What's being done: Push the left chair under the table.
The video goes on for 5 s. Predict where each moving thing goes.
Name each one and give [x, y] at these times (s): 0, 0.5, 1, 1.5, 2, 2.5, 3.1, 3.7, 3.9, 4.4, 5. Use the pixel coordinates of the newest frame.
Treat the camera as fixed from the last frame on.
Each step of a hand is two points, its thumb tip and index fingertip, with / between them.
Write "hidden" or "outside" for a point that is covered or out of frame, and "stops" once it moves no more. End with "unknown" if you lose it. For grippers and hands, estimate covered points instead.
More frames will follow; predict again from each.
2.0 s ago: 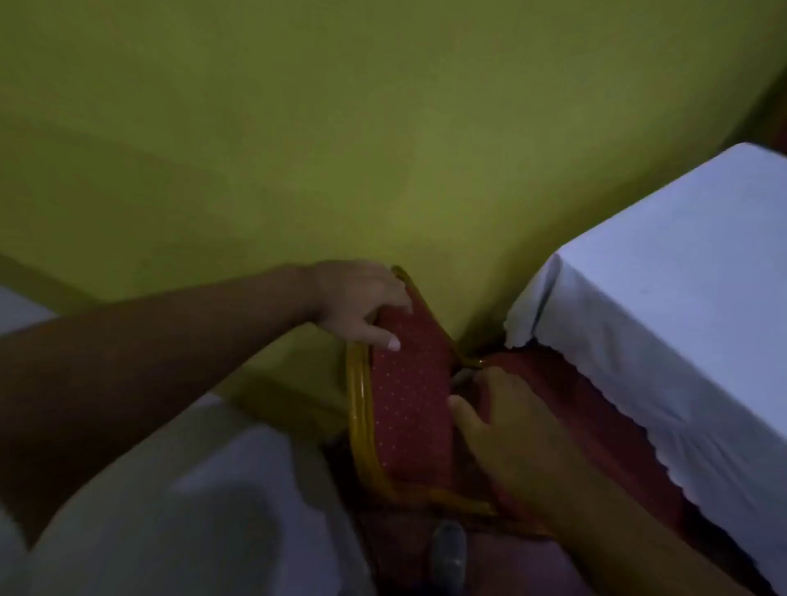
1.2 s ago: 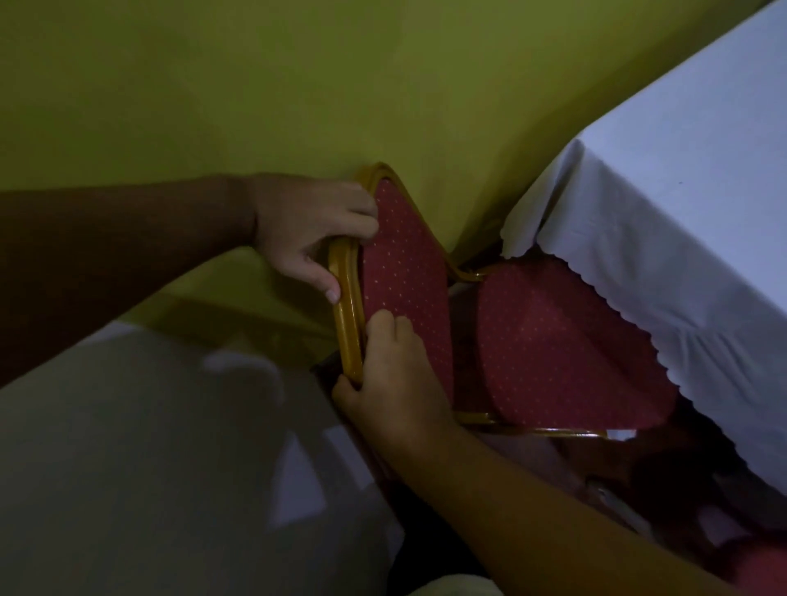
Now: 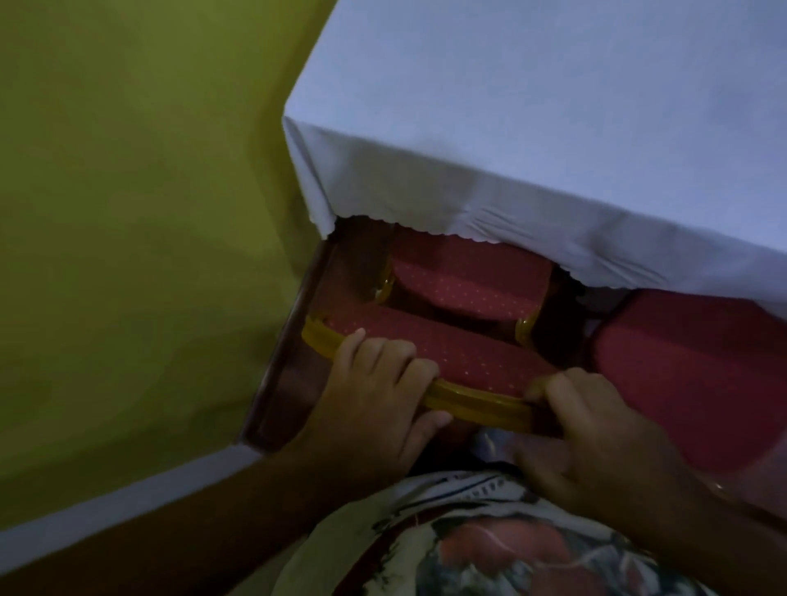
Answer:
red padded chair with gold frame: [449, 326] [448, 332] [450, 326] [451, 297] [454, 295] [449, 314] [421, 286] stops
red padded chair with gold frame: [701, 375] [701, 375] [701, 375] [701, 375] [701, 375] [701, 375] [701, 375] [701, 375] [701, 375] [701, 375] [738, 420]
left hand: [444, 405]/[422, 371] [449, 422]/[410, 392] [448, 396]/[414, 367] [435, 325]/[416, 319] [441, 314]/[419, 315] [433, 342]/[412, 343] [638, 369]/[606, 336] outside outside outside outside
right hand: [520, 439]/[529, 409] [509, 433]/[520, 419] [516, 398]/[519, 395] [512, 346]/[515, 344] [512, 339]/[516, 338] [507, 372]/[511, 368] [673, 393]/[665, 358] outside outside outside outside

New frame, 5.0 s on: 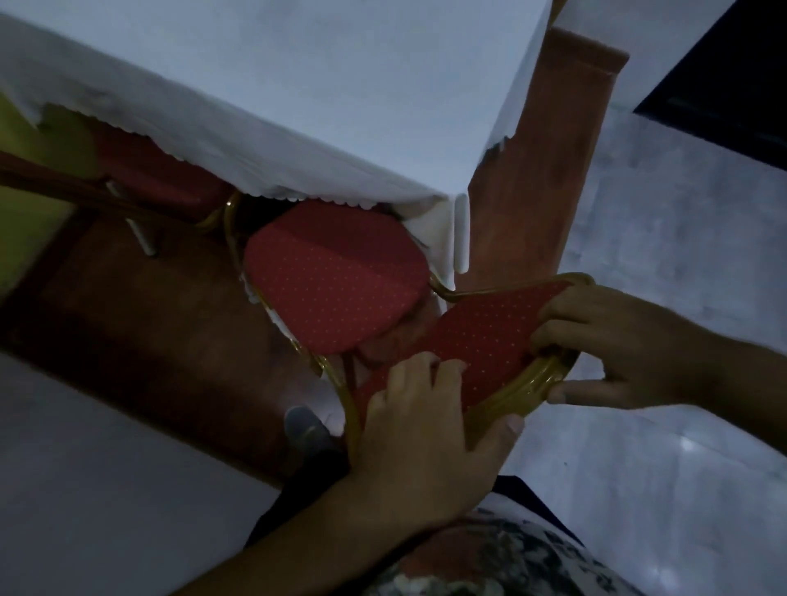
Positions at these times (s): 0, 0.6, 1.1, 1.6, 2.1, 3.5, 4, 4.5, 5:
red padded chair with gold frame: [387, 326] [394, 335] [370, 335] [364, 333] [323, 316] [186, 242] [198, 239] [201, 238] [198, 232]
left hand: [514, 414]/[467, 355] [469, 426]/[442, 406] [441, 421]/[414, 419] [430, 422]/[393, 406] [332, 434]/[317, 410] [37, 274]/[82, 274] [39, 249]/[83, 256] [33, 238]/[78, 255] [31, 228]/[75, 248]
right hand: [540, 390]/[533, 352] [494, 412]/[501, 362] [473, 398]/[460, 367] [471, 403]/[464, 359] [382, 417]/[417, 379] [84, 285]/[170, 315] [107, 275]/[165, 295] [120, 275]/[169, 292] [115, 263]/[162, 282]

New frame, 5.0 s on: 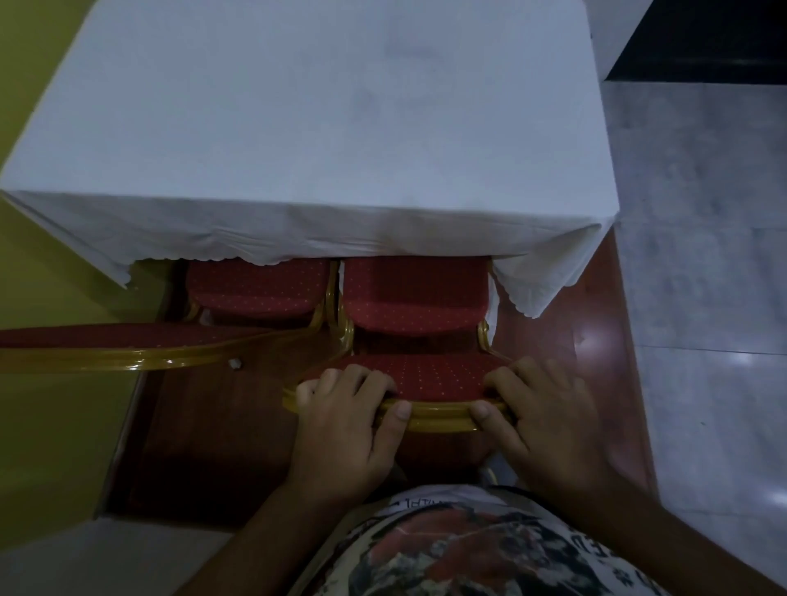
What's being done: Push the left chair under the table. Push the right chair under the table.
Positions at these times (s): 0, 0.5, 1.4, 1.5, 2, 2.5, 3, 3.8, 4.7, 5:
red padded chair with gold frame: [416, 334] [419, 329] [452, 255] stops
left hand: [403, 393]/[396, 395] [403, 384]/[399, 386] outside/[783, 82] outside/[771, 49] outside outside outside outside outside outside
right hand: [478, 398]/[488, 398] [476, 388]/[477, 383] outside outside outside outside outside outside outside outside

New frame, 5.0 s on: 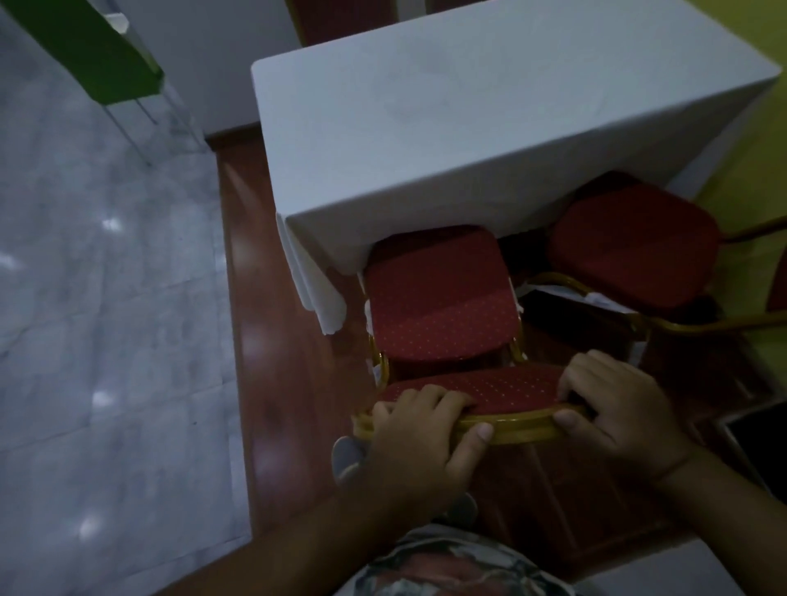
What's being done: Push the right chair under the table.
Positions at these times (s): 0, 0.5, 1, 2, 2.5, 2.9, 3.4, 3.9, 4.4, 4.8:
red padded chair with gold frame: [449, 354] [462, 340] [450, 297] [455, 278] [455, 288] [456, 277] stops
red padded chair with gold frame: [676, 258] [676, 258] [676, 258] [676, 258] [676, 258] [676, 258] [676, 258] [704, 274] [696, 272] [672, 275]
left hand: [486, 422]/[475, 399] [523, 384]/[505, 370] [499, 286]/[487, 292] [511, 229]/[499, 251] [508, 245]/[502, 260] [623, 220]/[599, 214] outside outside outside outside
right hand: [551, 394]/[568, 397] [588, 357]/[587, 362] [557, 264]/[564, 283] [564, 212]/[575, 233] [563, 224]/[572, 242] [627, 223]/[617, 206] outside outside outside outside

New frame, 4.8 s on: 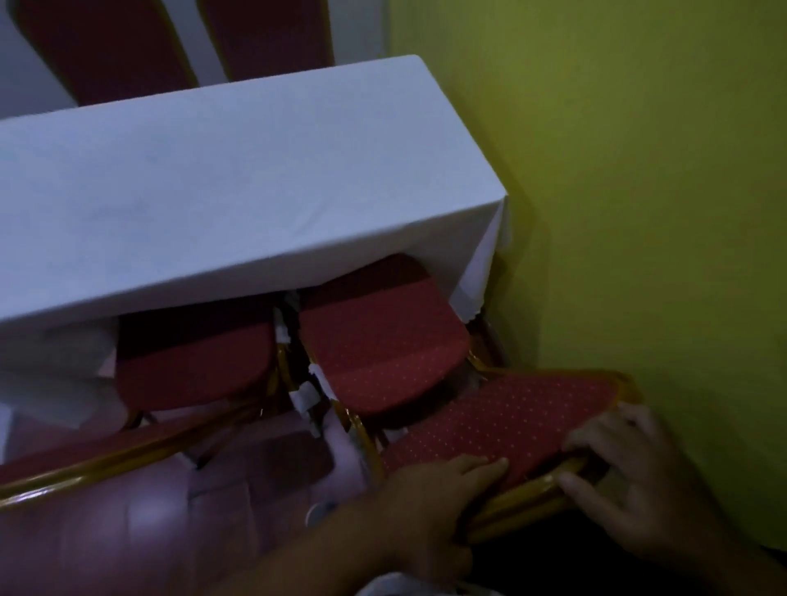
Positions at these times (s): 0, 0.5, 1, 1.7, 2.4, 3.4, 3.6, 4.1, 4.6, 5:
red padded chair with gold frame: [430, 387] [400, 391] [393, 392] [374, 351] [375, 350] [370, 336] [369, 334] stops
left hand: [469, 546]/[508, 448] [462, 501]/[437, 466] [417, 503]/[399, 477] [365, 409]/[357, 404] [371, 411]/[365, 407] [367, 379]/[358, 376] [367, 379]/[358, 378] stops
right hand: [558, 469]/[563, 450] [506, 485]/[513, 434] [459, 500]/[481, 458] [409, 399]/[446, 387] [412, 398]/[443, 393] [401, 367]/[433, 362] stops

